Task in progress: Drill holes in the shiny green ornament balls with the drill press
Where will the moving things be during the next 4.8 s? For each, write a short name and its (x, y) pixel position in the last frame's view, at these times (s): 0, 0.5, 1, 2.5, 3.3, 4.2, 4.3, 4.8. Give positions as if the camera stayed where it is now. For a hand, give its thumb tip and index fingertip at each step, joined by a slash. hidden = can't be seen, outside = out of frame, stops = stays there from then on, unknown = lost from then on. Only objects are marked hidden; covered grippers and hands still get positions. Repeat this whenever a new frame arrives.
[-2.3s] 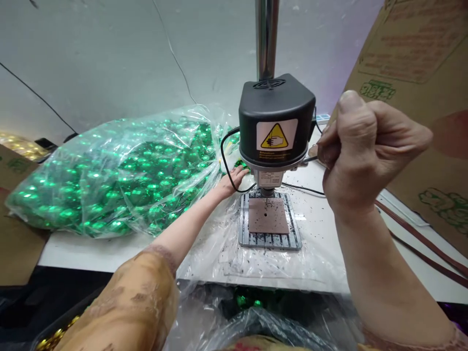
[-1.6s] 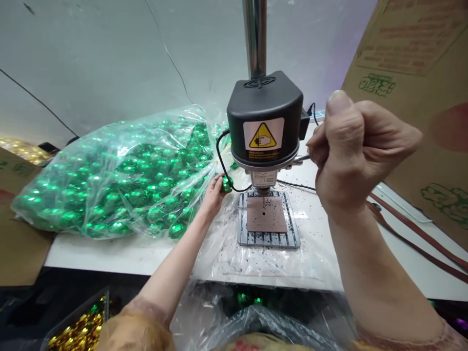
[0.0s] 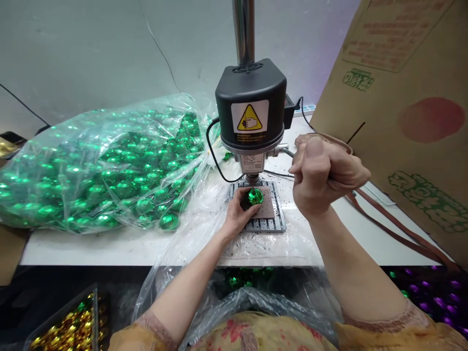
shiny green ornament ball: hidden hidden hidden hidden (216, 181) (240, 193) (241, 193) (251, 197)
metal drill press feed lever: (291, 153) (289, 157) (289, 158) (285, 147) (288, 144) (301, 149) (300, 148) (298, 146)
left hand: (260, 204)/(252, 189) (261, 205)/(252, 189) (260, 205)/(253, 190) (220, 179)/(224, 177) (215, 172)/(214, 170) (246, 195)/(241, 184) (247, 196)/(243, 184) (259, 203)/(253, 187)
right hand: (312, 143)/(296, 176) (305, 161)/(300, 187) (300, 165)/(300, 191) (309, 102)/(293, 144) (310, 103)/(291, 146) (312, 103)/(296, 148) stops

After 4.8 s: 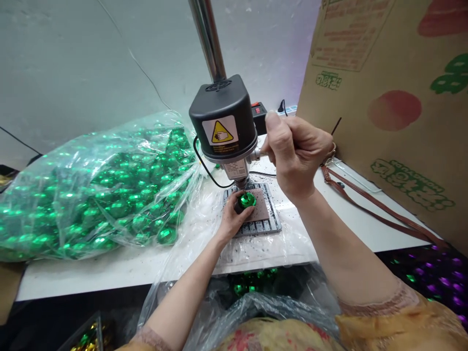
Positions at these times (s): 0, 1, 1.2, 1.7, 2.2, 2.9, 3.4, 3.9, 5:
shiny green ornament ball: (247, 201) (252, 201) (253, 201) (252, 200) (246, 284) (236, 300) (236, 300) (236, 300) hidden
metal drill press feed lever: (265, 153) (263, 163) (264, 163) (265, 163) (258, 155) (255, 155) (253, 158) (251, 161) (262, 157)
left hand: (253, 206)/(245, 191) (254, 207)/(247, 193) (254, 207)/(247, 193) (254, 207)/(247, 193) (247, 311)/(244, 282) (159, 205)/(132, 209) (155, 194)/(151, 190) (211, 213)/(218, 212) (207, 208)/(205, 201)
right hand: (268, 117)/(265, 155) (274, 166)/(278, 188) (274, 168)/(279, 191) (273, 164)/(275, 190) (270, 113)/(261, 148) (270, 124)/(266, 155) unknown

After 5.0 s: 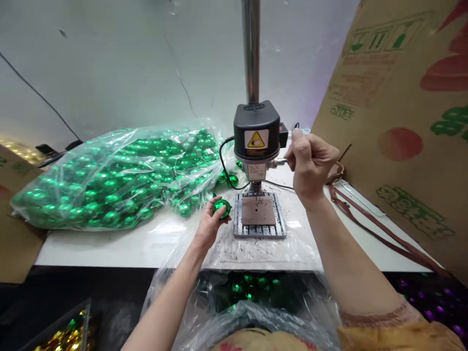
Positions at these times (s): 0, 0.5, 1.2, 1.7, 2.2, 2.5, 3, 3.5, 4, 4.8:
shiny green ornament ball: (222, 208) (241, 204) (252, 201) (257, 203) (259, 205) (259, 205) (259, 206) (259, 206) (249, 290) hidden
left hand: (224, 203)/(221, 198) (242, 202)/(239, 193) (254, 202)/(251, 194) (261, 209)/(254, 195) (265, 212)/(257, 197) (265, 212)/(258, 198) (264, 213)/(258, 198) (264, 212)/(257, 198) (250, 304)/(255, 289) (213, 202)/(217, 198)
right hand: (297, 130)/(288, 160) (295, 132)/(288, 160) (295, 131)/(290, 162) (297, 129)/(290, 160) (293, 135)/(292, 165) (296, 152)/(289, 177) (296, 169)/(289, 190) (297, 151)/(289, 176) (298, 127)/(291, 157) (294, 130)/(286, 156)

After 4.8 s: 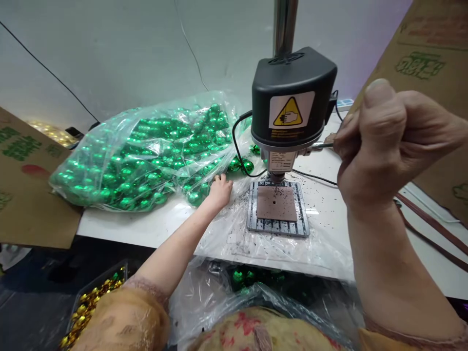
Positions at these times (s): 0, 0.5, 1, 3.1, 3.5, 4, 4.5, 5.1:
shiny green ornament ball: hidden (231, 180) (254, 191) (277, 197) (277, 196) (277, 197) (258, 284) hidden
metal drill press feed lever: (330, 145) (334, 144) (334, 144) (327, 153) (326, 155) (331, 152) (331, 151) (331, 144)
left hand: (224, 189)/(228, 185) (236, 187)/(237, 177) (257, 190)/(252, 178) (283, 207)/(275, 187) (283, 206)/(275, 187) (284, 206)/(275, 187) (256, 290)/(271, 290) (237, 175)/(239, 168)
right hand: (367, 90)/(338, 139) (371, 91)/(340, 143) (374, 91)/(343, 147) (346, 159)/(338, 190) (341, 175)/(338, 198) (353, 142)/(336, 180) (388, 90)/(346, 138) (369, 89)/(337, 140)

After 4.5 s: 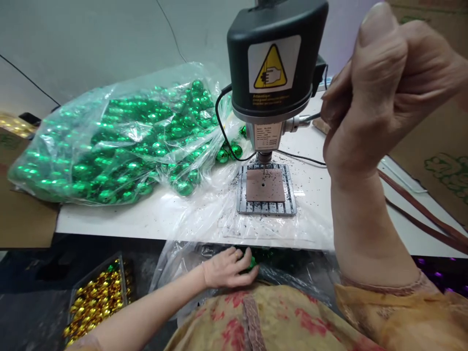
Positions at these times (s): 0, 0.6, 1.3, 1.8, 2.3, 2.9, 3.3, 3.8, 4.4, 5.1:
shiny green ornament ball: (222, 156) (219, 154) (234, 174) (256, 170) (265, 173) (269, 174) (267, 175) (266, 176) (245, 231) hidden
metal drill press feed lever: (317, 116) (318, 110) (321, 108) (327, 106) (328, 100) (325, 107) (316, 120) (313, 128) (321, 114) (317, 109)
left hand: (247, 268)/(261, 267) (225, 160)/(226, 153) (227, 171)/(228, 169) (256, 179)/(249, 164) (266, 185)/(258, 168) (270, 187)/(261, 170) (270, 187)/(262, 171) (270, 187)/(262, 171) (252, 233)/(248, 215) unknown

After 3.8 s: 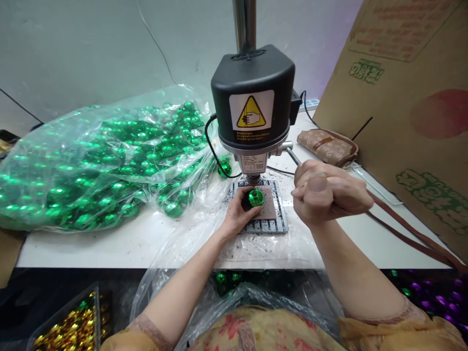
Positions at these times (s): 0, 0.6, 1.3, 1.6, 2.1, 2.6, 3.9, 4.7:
shiny green ornament ball: (256, 198) (235, 296) hidden hidden hidden hidden hidden hidden
shiny green ornament ball: (224, 169) (224, 169) (218, 171) (216, 172) (243, 195) (253, 196) (256, 198) (250, 202)
metal drill press feed lever: (295, 158) (299, 154) (295, 148) (297, 146) (302, 149) (306, 149) (299, 158) (301, 157)
left hand: (262, 206)/(253, 189) (245, 256)/(240, 238) unknown
right hand: (305, 175)/(304, 200) (327, 81)/(306, 143) (325, 99)/(302, 148) (324, 99)/(304, 150) (331, 92)/(310, 152) (337, 98)/(312, 154) (312, 166)/(306, 194) (334, 94)/(306, 151)

